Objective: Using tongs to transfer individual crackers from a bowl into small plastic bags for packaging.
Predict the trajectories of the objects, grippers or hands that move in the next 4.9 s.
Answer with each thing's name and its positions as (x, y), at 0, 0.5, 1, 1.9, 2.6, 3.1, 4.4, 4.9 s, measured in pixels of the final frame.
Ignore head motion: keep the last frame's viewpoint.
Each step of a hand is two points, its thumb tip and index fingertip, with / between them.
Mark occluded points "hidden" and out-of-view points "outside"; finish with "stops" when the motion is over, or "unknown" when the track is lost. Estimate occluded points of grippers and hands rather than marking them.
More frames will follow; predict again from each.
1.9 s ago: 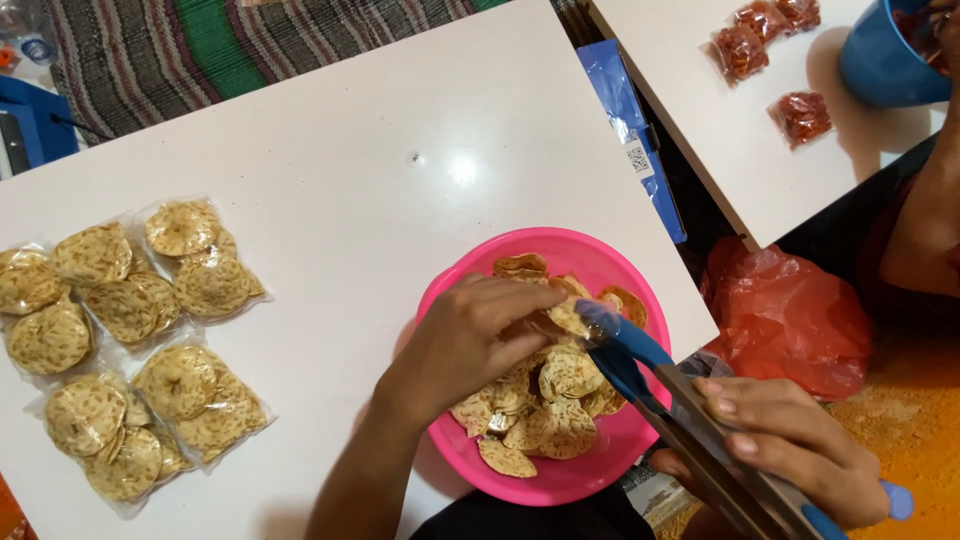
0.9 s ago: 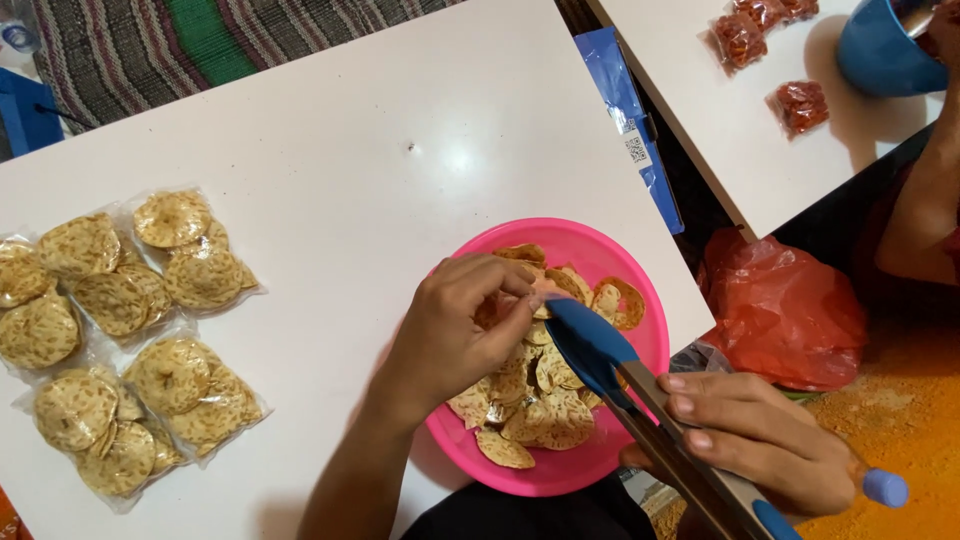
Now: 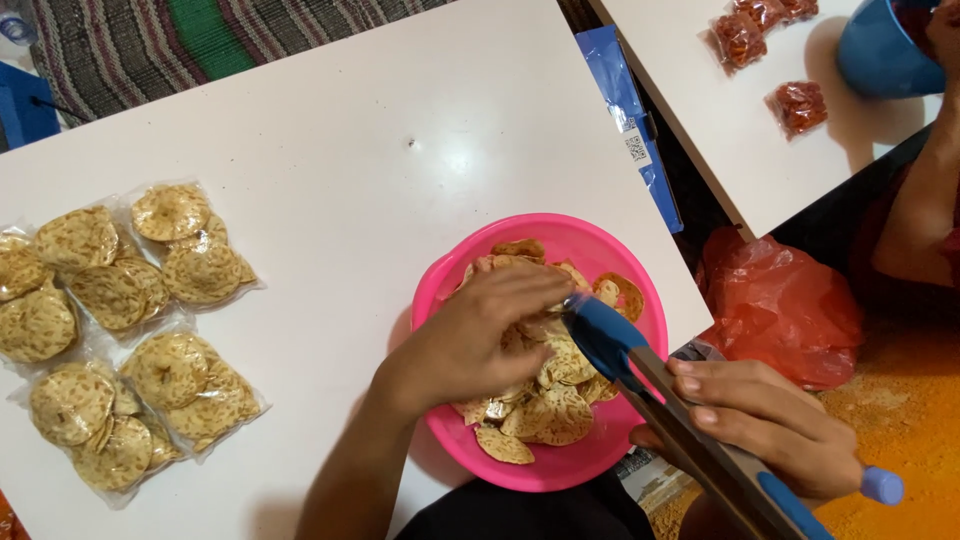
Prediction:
blue-tipped metal tongs: (682, 420) (656, 414) (715, 338) (539, 374) stops
clear plastic bag of crackers: (540, 322) (533, 308) (476, 297) (485, 366) (451, 322) (446, 314) (482, 350) (475, 337)
left hand: (536, 350)/(573, 289) (559, 305)/(560, 308) (436, 277)/(445, 272) (443, 343)/(452, 334) (467, 368)/(461, 271) (464, 369)/(473, 294) (479, 410)/(497, 329) (473, 403)/(484, 320)
right hand: (652, 461)/(687, 409) (640, 448)/(655, 419) (681, 348)/(692, 345) (585, 415)/(609, 351) (490, 358)/(512, 343) (914, 231)/(866, 245) (527, 210)/(535, 196) (450, 442)/(542, 187)

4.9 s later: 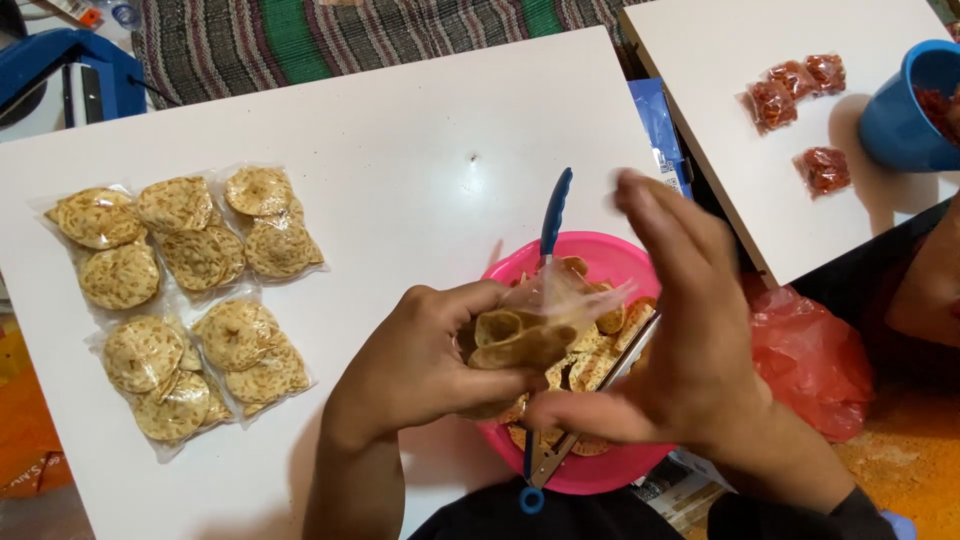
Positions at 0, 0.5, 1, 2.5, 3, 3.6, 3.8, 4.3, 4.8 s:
blue-tipped metal tongs: (549, 293) (549, 293) (549, 293) (549, 293) (549, 293) (549, 293) (618, 370) (952, 348) (823, 360)
clear plastic bag of crackers: (533, 330) (547, 331) (548, 334) (318, 329) stops
left hand: (527, 390)/(541, 317) (548, 396)/(540, 315) (572, 368)/(542, 304) (213, 362)/(125, 330) (264, 364)/(193, 284) (480, 379)/(458, 295) (470, 378)/(446, 294) (437, 358)/(392, 273) (429, 355)/(393, 271)
right hand: (518, 412)/(635, 189) (550, 250)/(569, 272) (531, 251)/(540, 293) (326, 310)/(349, 293) (660, 347)/(622, 299) (616, 362)/(503, 335) (616, 361)/(512, 334) (782, 365)/(856, 285) (839, 368)/(823, 330)

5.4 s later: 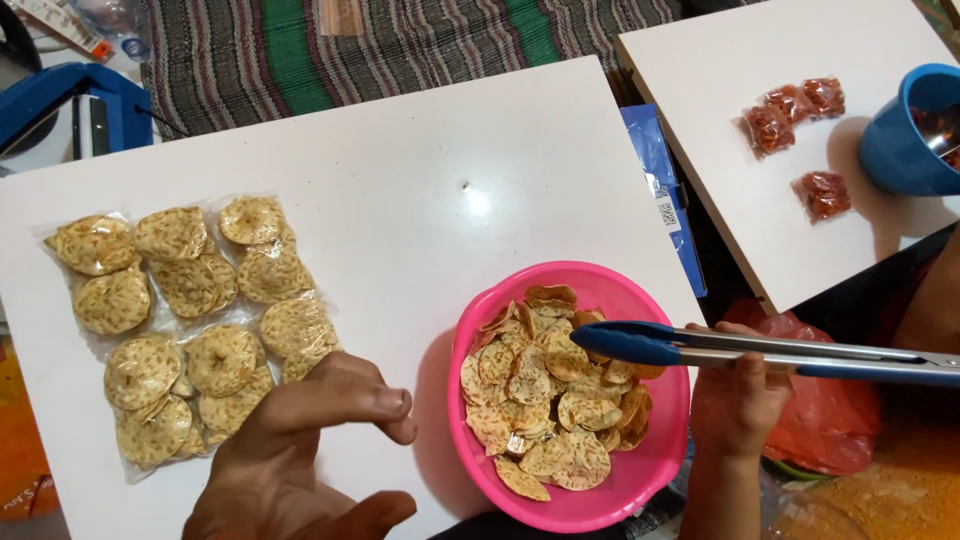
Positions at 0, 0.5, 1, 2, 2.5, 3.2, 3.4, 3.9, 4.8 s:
blue-tipped metal tongs: (780, 355) (764, 347) (749, 348) (754, 335) (764, 339) (825, 363) (810, 319) (885, 359) (856, 335)
clear plastic bag of crackers: (513, 423) (513, 423) (513, 423) (534, 367) (564, 381) (628, 375) (630, 331) (690, 314) (575, 277)
left hand: (419, 496)/(383, 406) (341, 354)/(277, 271) (335, 350)/(271, 278) (540, 420)/(535, 413) (548, 432)/(537, 429) (568, 368)/(572, 362) (575, 348)/(573, 336) (572, 316)/(557, 248) (504, 276)/(529, 240)
right hand: (751, 355)/(746, 327) (741, 351)/(721, 324) (733, 354)/(728, 326) (749, 345)/(722, 312) (791, 355)/(742, 308) (781, 373)/(792, 351) (720, 377)/(739, 359) (722, 349)/(812, 346) (775, 330)/(832, 319)

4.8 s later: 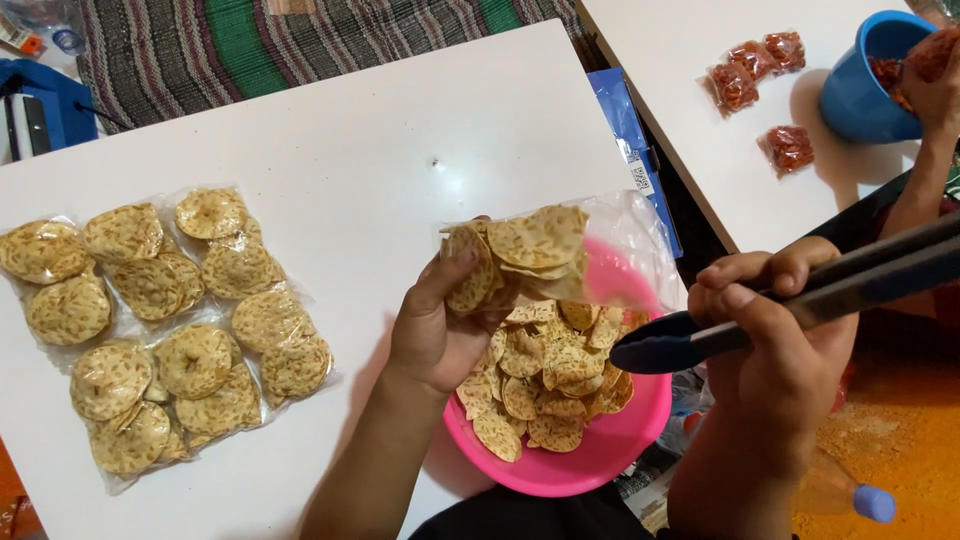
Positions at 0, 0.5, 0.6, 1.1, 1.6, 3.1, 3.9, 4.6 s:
blue-tipped metal tongs: (810, 297) (783, 213) (781, 205) (666, 179) (705, 252) (692, 416) (653, 422) (616, 428)
clear plastic bag of crackers: (540, 258) (562, 274) (555, 259) (486, 269) (462, 289) (391, 274) (390, 260) (401, 268)
left hand: (468, 261)/(494, 222) (467, 271)/(504, 214) (431, 278)/(482, 213) (392, 255)/(401, 184) (377, 235)/(406, 202) (310, 233)/(357, 194) (311, 260)/(306, 190) (369, 289)/(285, 232)
right hand: (737, 298)/(789, 283) (672, 278)/(706, 263) (661, 271)/(685, 264) (570, 276)/(593, 221) (593, 341)/(619, 305) (585, 428)/(587, 361) unknown

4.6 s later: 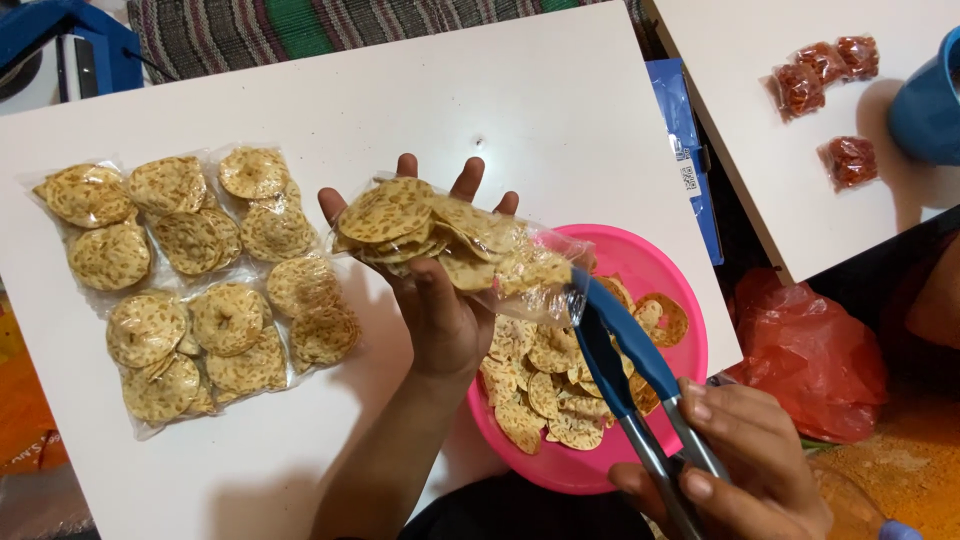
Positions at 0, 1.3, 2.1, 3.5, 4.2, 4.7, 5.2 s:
blue-tipped metal tongs: (660, 435) (641, 438) (653, 442) (620, 436) (765, 408) (714, 428) (675, 393)
clear plastic bag of crackers: (453, 247) (451, 255) (449, 257) (480, 258) (428, 242) (429, 236) (435, 238)
round speckled cracker: (533, 276) (505, 292) (502, 303) hidden hidden hidden hidden
left hand: (424, 267)/(335, 199) (414, 256)/(346, 193) (451, 250)/(347, 187) (402, 215)/(445, 178) (366, 206)/(389, 164) (368, 204)/(389, 160) (378, 204)/(396, 155)
right hand: (622, 481)/(687, 469) (597, 478)/(652, 464) (620, 489)/(685, 470) (573, 459)/(615, 435) (661, 414)/(717, 345) (607, 391)/(635, 352) (613, 369)/(605, 338)

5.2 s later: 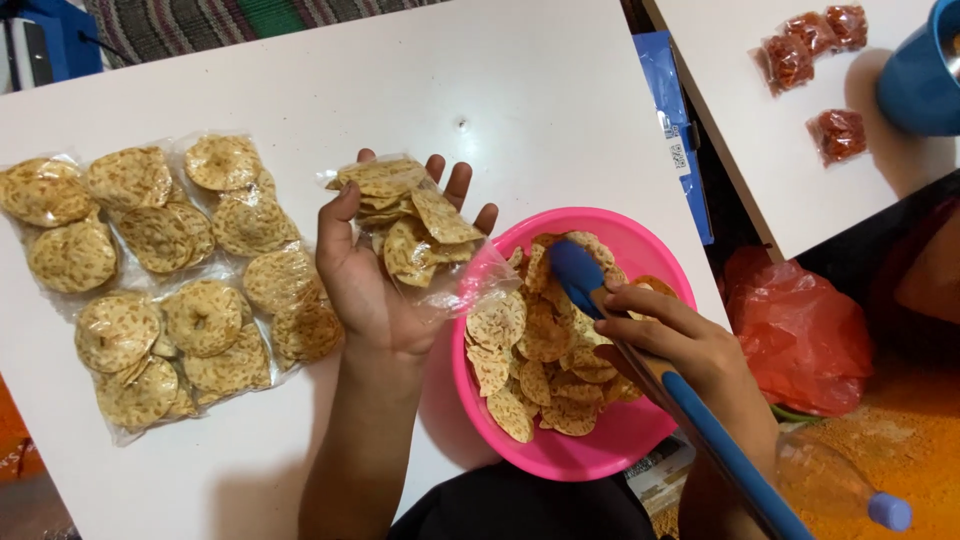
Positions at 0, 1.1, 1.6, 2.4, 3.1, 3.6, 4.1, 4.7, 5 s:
blue-tipped metal tongs: (667, 382) (673, 415) (688, 471) (608, 448) (616, 434) (624, 425) (686, 397) (584, 356) (584, 356)
clear plastic bag of crackers: (417, 231) (423, 231) (443, 237) (487, 257) (485, 253) (469, 247) (430, 230) (427, 243) (433, 244)
round speckled cracker: hidden hidden (536, 333) (487, 287) hidden hidden hidden hidden hidden
left hand: (354, 198)/(373, 145) (365, 195)/(379, 150) (385, 194)/(405, 148) (454, 207)/(470, 145) (500, 248)/(467, 141) (471, 231)/(433, 141) (380, 192)/(401, 160) (387, 210)/(382, 138) (380, 207)/(409, 155)
right hand: (605, 360)/(596, 329) (662, 463)/(668, 419) (727, 500)/(716, 497) (618, 515)/(622, 458) (614, 488)/(631, 493) (616, 477)/(639, 472) (651, 441)/(690, 434) (644, 338)/(556, 285) (637, 387)/(582, 321)

